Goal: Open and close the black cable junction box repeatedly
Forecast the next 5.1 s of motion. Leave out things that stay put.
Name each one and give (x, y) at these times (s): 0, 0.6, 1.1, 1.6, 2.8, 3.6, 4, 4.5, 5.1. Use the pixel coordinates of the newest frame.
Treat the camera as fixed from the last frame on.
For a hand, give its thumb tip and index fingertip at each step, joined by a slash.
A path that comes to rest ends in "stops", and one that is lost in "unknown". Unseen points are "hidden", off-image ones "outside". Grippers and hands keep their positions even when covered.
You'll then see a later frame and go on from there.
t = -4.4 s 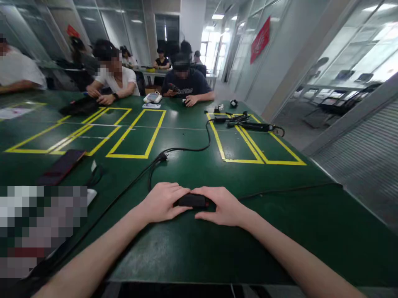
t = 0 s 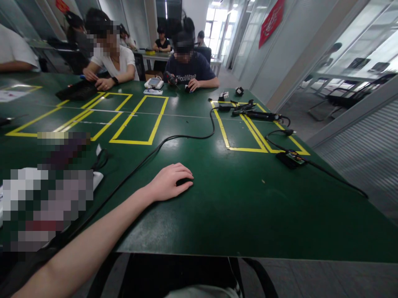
black junction box with circuit board and power cable: (294, 158) (295, 158) (286, 156) (220, 173) (193, 183) (195, 176) (194, 175) (194, 175) (195, 186)
black plastic junction box lid: (287, 161) (287, 157) (278, 156) (213, 173) (200, 159) stops
left hand: (192, 183)/(193, 182) (192, 182)/(194, 181) (192, 182)/(193, 181) (192, 181)/(196, 176) (192, 193)/(196, 173) (193, 176)/(192, 171) (181, 173)/(181, 173) (183, 169)/(176, 176) (186, 172)/(172, 182)

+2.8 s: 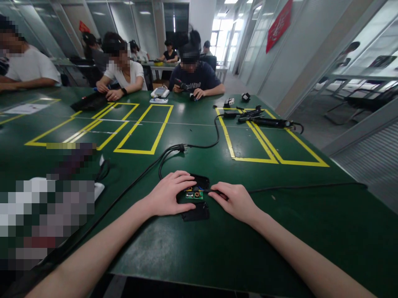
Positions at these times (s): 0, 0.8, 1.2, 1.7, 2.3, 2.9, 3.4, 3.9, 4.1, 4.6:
black junction box with circuit board and power cable: (195, 196) (197, 189) (196, 187) (196, 188) (197, 201) (197, 194) stops
left hand: (194, 207)/(198, 186) (195, 189)/(194, 183) (183, 184)/(183, 185) (185, 181)/(178, 188) (187, 184)/(173, 194) (188, 181)/(178, 192) (187, 181)/(183, 187) (188, 181)/(190, 185) (189, 182)/(188, 182) (189, 182)/(191, 180)
right hand: (210, 193)/(209, 195) (208, 187)/(212, 190) (209, 185)/(215, 190) (216, 178)/(230, 193) (215, 188)/(232, 200) (217, 189)/(223, 197) (211, 189)/(219, 197) (209, 186)/(200, 183) (207, 186)/(201, 188) (210, 184)/(205, 178)

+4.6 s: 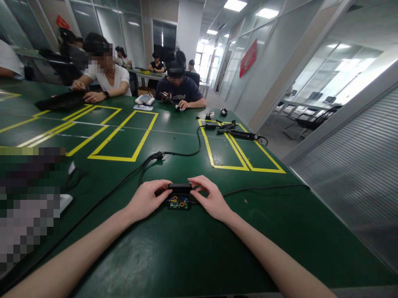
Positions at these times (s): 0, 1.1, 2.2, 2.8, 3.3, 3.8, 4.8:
black junction box with circuit board and power cable: (179, 203) (181, 203) (183, 208) (182, 206) (185, 203) (186, 204) (262, 161)
black plastic junction box lid: (180, 188) (181, 198) (182, 204) (181, 201) (184, 200) (186, 200) (261, 159)
left hand: (171, 190)/(173, 188) (171, 202)/(175, 195) (174, 208)/(179, 201) (182, 210)/(183, 199) (180, 205)/(186, 194) (185, 210)/(184, 196) (178, 206)/(185, 202)
right hand: (192, 191)/(187, 185) (191, 210)/(187, 200) (186, 214)/(182, 200) (184, 211)/(181, 202) (186, 212)/(184, 197) (187, 211)/(184, 199) (259, 160)/(262, 157)

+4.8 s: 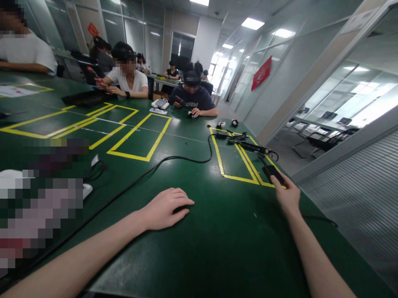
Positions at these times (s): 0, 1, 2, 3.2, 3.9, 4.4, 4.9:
black junction box with circuit board and power cable: (274, 175) (268, 180) (267, 181) (272, 182) (269, 182) (278, 182) (262, 183)
black plastic junction box lid: (274, 173) (266, 178) (271, 178) (270, 179) (264, 179) (266, 180) (257, 181)
right hand: (271, 174)/(274, 171) (264, 181)/(271, 178) (275, 178)/(278, 178) (264, 182)/(266, 182) (263, 184)/(264, 178) (271, 181)/(274, 176) (257, 182)/(260, 179)

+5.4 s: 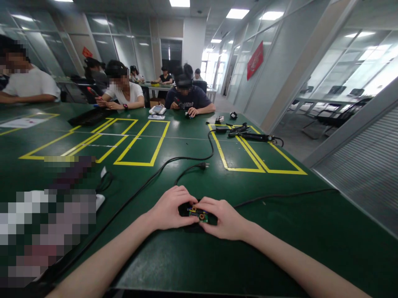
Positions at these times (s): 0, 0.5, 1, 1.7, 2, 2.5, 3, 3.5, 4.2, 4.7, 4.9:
black junction box with circuit board and power cable: (198, 214) (200, 208) (201, 207) (201, 207) (200, 204) (199, 202) (199, 203) (199, 200) (204, 212) (203, 207) (203, 208)
black plastic junction box lid: (187, 210) (201, 193) (201, 189) stops
left hand: (197, 217)/(198, 204) (198, 226)/(199, 201) (196, 212)/(197, 200) (196, 206)/(199, 204) (195, 206)/(197, 202) (188, 203)/(193, 197) (188, 203)/(191, 202) (188, 200)/(189, 200) (194, 213)/(192, 208) (194, 205)/(192, 201) (190, 196)/(190, 198)
right hand: (201, 219)/(192, 209) (202, 213)/(196, 205) (202, 215)/(196, 202) (205, 218)/(197, 197) (207, 222)/(199, 195) (209, 210)/(200, 198) (208, 210)/(202, 196) (211, 201)/(205, 193) (213, 204)/(219, 211) (213, 198)/(222, 209) (215, 196)/(217, 203)

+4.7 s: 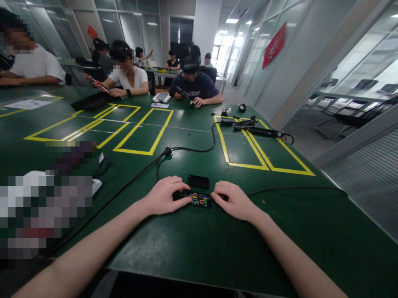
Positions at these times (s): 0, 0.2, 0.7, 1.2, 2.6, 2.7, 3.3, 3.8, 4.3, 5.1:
black junction box with circuit board and power cable: (199, 200) (198, 200) (199, 201) (199, 201) (198, 203) (199, 203) (203, 204) (224, 174) (281, 156) (277, 171)
black plastic junction box lid: (199, 181) (199, 181) (199, 182) (201, 190) (198, 199) (199, 199) (202, 201) (224, 170) (281, 153) (281, 168)
left hand: (190, 197)/(188, 193) (187, 188)/(187, 190) (194, 201)/(192, 182) (191, 208)/(191, 202) (199, 207)/(195, 197) (198, 207)/(198, 194) (198, 209)/(199, 199) (185, 187)/(190, 169) (191, 198)/(198, 192) (192, 201)/(197, 198)
right hand: (211, 192)/(219, 203) (213, 190)/(214, 197) (208, 188)/(205, 179) (211, 198)/(209, 193) (198, 205)/(196, 198) (199, 204)/(196, 198) (202, 211)/(205, 200) (225, 177)/(223, 170) (273, 157)/(281, 154) (286, 167)/(292, 163)

